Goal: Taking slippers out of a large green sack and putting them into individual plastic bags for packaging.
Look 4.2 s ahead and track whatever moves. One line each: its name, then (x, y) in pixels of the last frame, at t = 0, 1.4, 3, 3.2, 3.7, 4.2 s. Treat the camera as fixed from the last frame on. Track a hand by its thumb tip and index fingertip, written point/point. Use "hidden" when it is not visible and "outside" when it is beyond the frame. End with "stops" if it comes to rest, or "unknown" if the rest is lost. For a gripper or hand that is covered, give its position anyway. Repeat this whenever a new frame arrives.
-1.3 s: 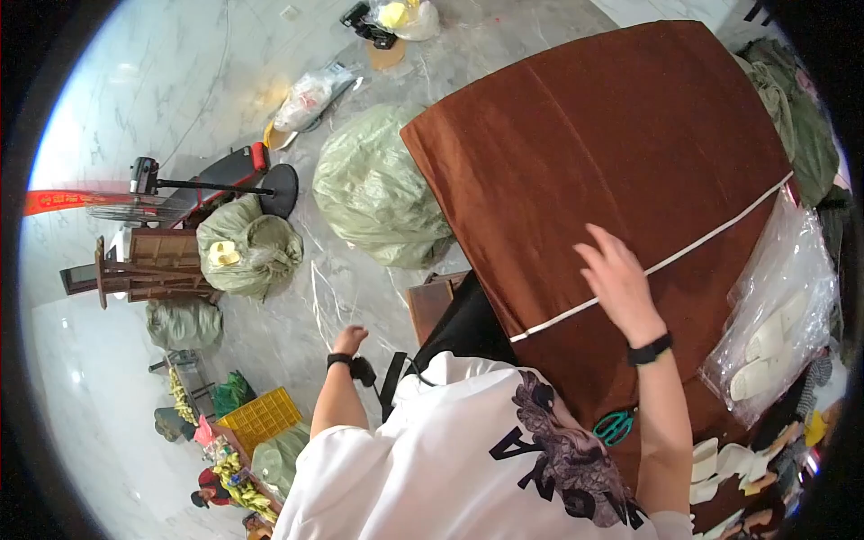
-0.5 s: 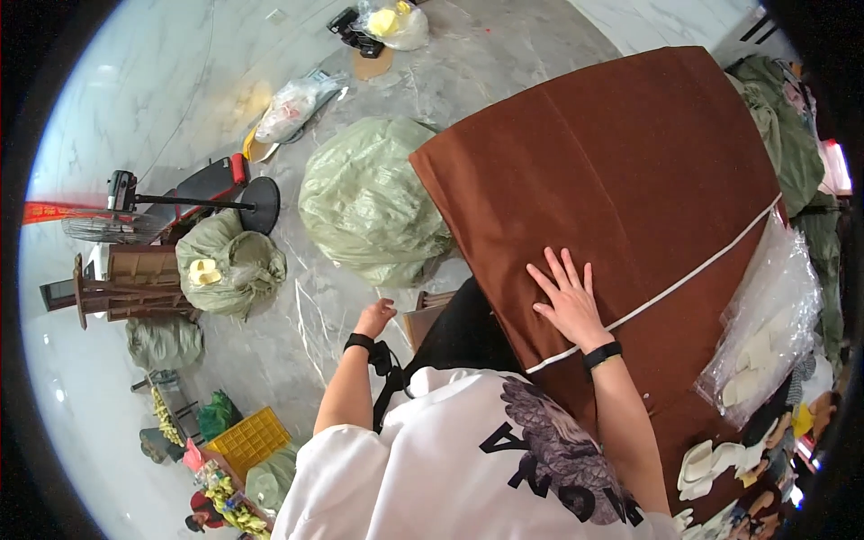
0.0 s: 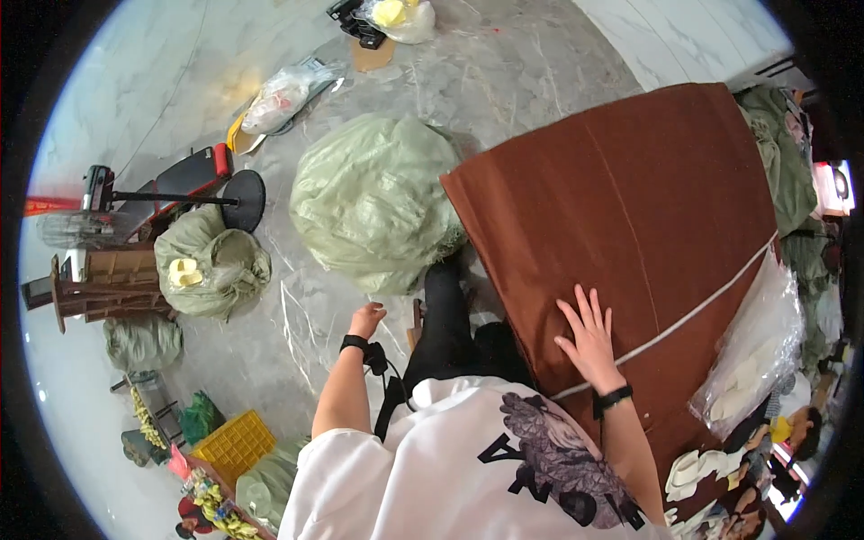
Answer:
large green woven sack: (375, 201) (378, 163) (368, 191) (367, 190) (360, 185) (349, 192)
left hand: (386, 312)/(380, 304) (327, 190)/(343, 191) (304, 226)/(298, 212) (352, 243)/(358, 235) (303, 153)/(310, 151) (287, 188)/(295, 176)
right hand: (561, 338)/(563, 305) (522, 257)/(544, 223) (322, 300)/(324, 302) (319, 299)/(316, 295) (351, 215)/(355, 206) (368, 168)/(370, 164)

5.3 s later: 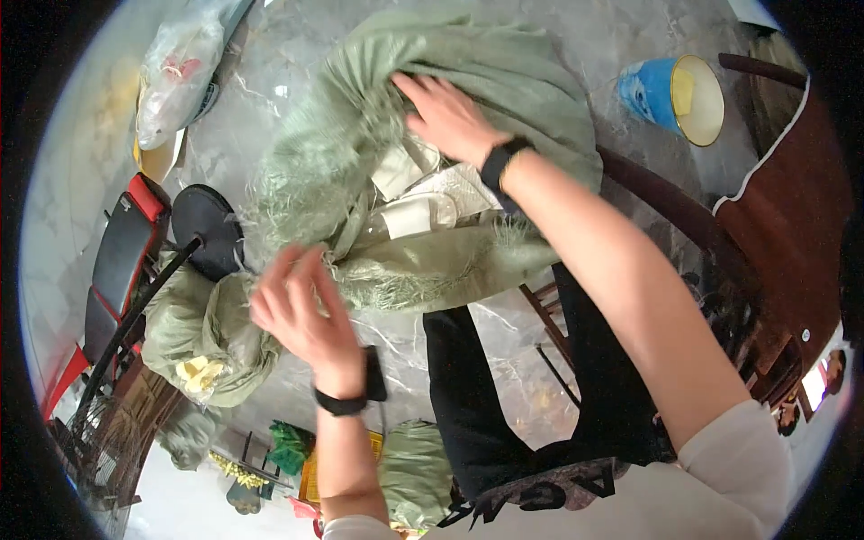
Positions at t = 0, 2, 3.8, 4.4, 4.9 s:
large green woven sack: (425, 162) hidden (443, 172) (418, 182) (414, 181)
plastic bag of white slippers: (421, 200) (807, 323) hidden hidden hidden
plastic bag of white slippers: hidden hidden hidden (432, 240) (438, 209)
left hand: (324, 269)/(322, 246) (305, 220)/(295, 200) (293, 298)/(278, 267) (317, 315)/(318, 315) (407, 279)/(412, 259)
right hand: (409, 116)/(400, 78) (802, 451)/(827, 380) (418, 176)/(400, 135) (471, 160)/(464, 149) (491, 228)/(488, 223)

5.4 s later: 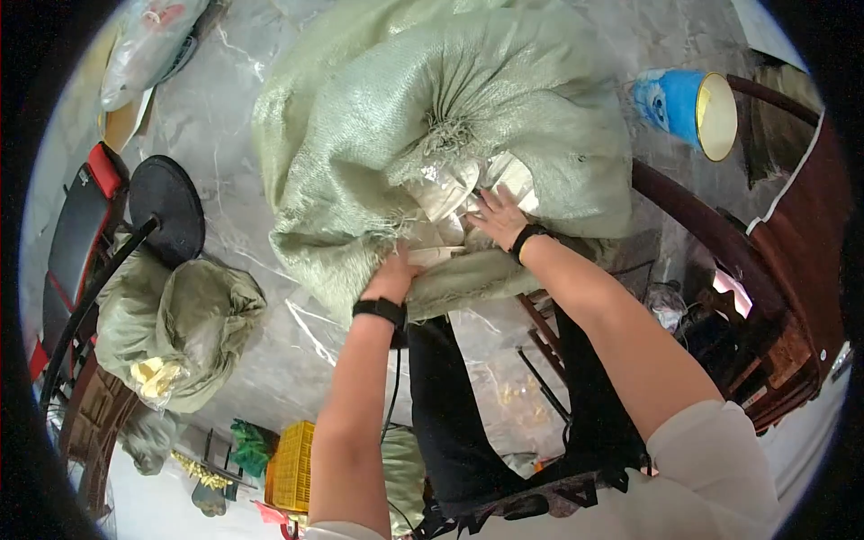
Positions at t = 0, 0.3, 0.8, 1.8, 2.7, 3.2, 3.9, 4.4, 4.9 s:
large green woven sack: (439, 148) (445, 146) (435, 144) hidden (801, 230) (543, 125) (623, 127) (443, 157) (511, 169)
plastic bag of white slippers: (466, 200) (471, 205) (451, 215) hidden (820, 277) hidden hidden hidden hidden
left hand: (422, 267)/(403, 242) (404, 272)/(415, 254) (390, 270)/(382, 259) unknown
right hand: (497, 230)/(467, 214) (506, 232)/(501, 229) (464, 228)/(461, 230) unknown

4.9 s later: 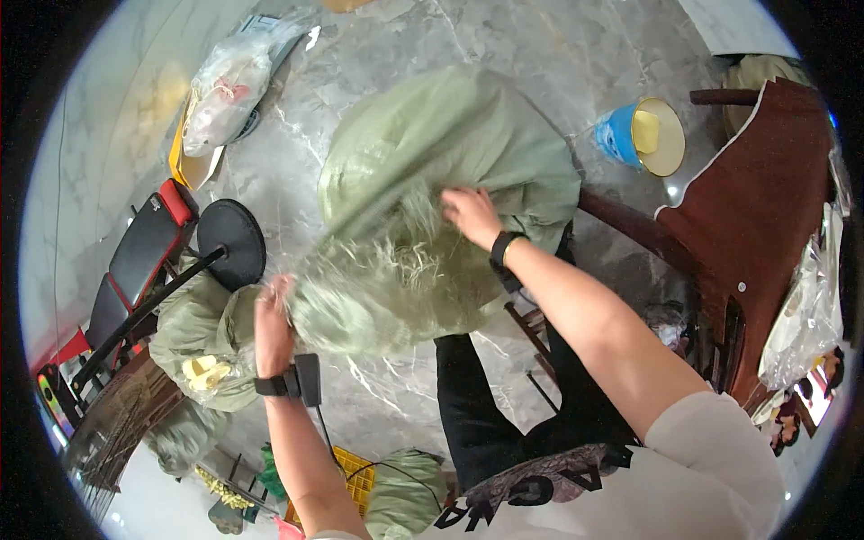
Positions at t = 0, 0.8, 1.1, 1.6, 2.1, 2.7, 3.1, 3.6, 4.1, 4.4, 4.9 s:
large green woven sack: (435, 209) (439, 182) (429, 196) (441, 180) (525, 217) stops
plastic bag of white slippers: hidden (464, 184) (464, 184) (455, 187) (435, 189) (460, 282) (510, 369) hidden (805, 290) (819, 304) (816, 300)
left hand: (296, 295)/(295, 279) (421, 221)/(424, 200) (399, 285)/(401, 279) (406, 191)/(398, 187) (407, 178)/(404, 165) (466, 367)/(450, 327) (474, 515)/(484, 482) unknown
right hand: (448, 211)/(447, 187) (462, 232)/(451, 223) (489, 298)/(488, 291) (499, 166)/(506, 177) (453, 174)/(466, 179) (497, 320)/(495, 300) (574, 428)/(560, 388) (804, 361)/(807, 352) (792, 324)/(794, 306) (784, 356)/(781, 328) (629, 354)/(616, 329)

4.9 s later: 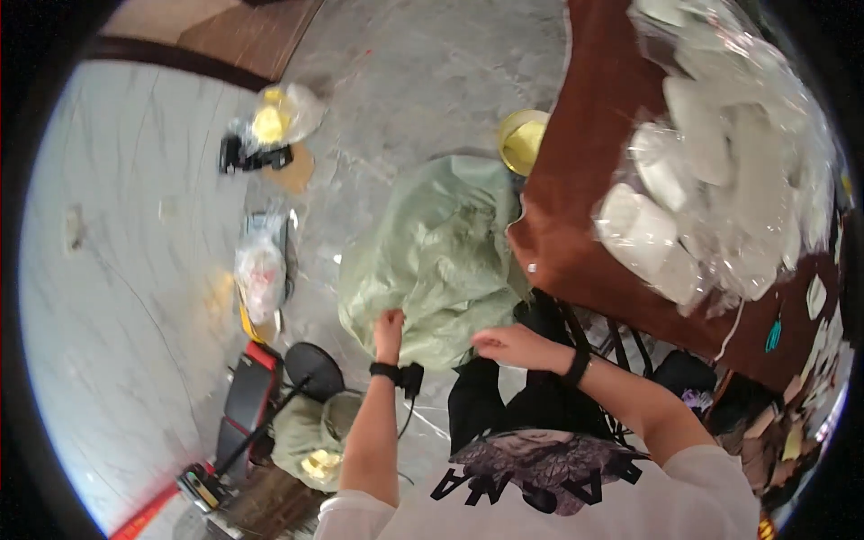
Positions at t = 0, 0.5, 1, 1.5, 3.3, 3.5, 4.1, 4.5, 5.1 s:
large green woven sack: (432, 263) (418, 268) (430, 269) (405, 291) (418, 305) (417, 306) (406, 310) (416, 303) (409, 299)
plastic bag of white slippers: hidden hidden hidden hidden (444, 327) (449, 329) (442, 337) (440, 337) (468, 296)
left hand: (400, 312)/(400, 312) (436, 332)/(431, 328) (467, 339)/(464, 336) (432, 370)/(431, 366) (446, 358)/(442, 354) (436, 363)/(432, 358) (418, 339)/(408, 330) (401, 339)/(392, 336) (432, 302)/(417, 297)
right hand: (483, 354)/(475, 341) (453, 257)/(449, 230) (467, 334)/(471, 336) (409, 370)/(401, 367) (479, 347)/(483, 342) (438, 325)/(442, 300) (452, 351)/(450, 341) (462, 347)/(462, 333) (485, 319)/(487, 299)

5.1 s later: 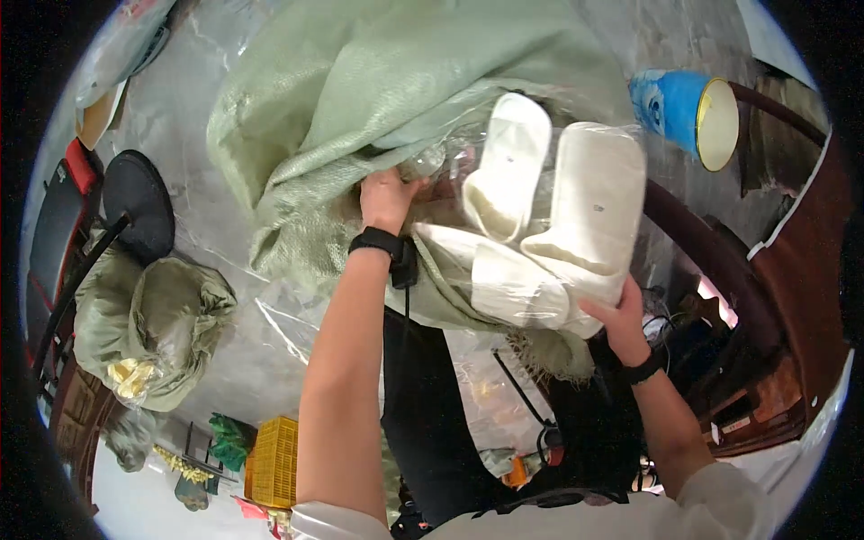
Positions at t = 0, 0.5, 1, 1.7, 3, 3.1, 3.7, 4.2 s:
large green woven sack: (391, 142) (432, 99) (432, 99) (432, 99) (432, 99) (432, 99) (461, 140) (421, 155)
plastic bag of white slippers: (540, 223) (614, 213) (612, 300) hidden (841, 314) stops
plastic bag of white slippers: hidden hidden hidden hidden hidden hidden (597, 186) (526, 173)
left hand: (425, 174)/(397, 145) (462, 158)/(447, 131) (500, 264)/(502, 246) unknown
right hand: (578, 303)/(587, 264) (649, 304)/(660, 269) (668, 389)/(673, 328) unknown

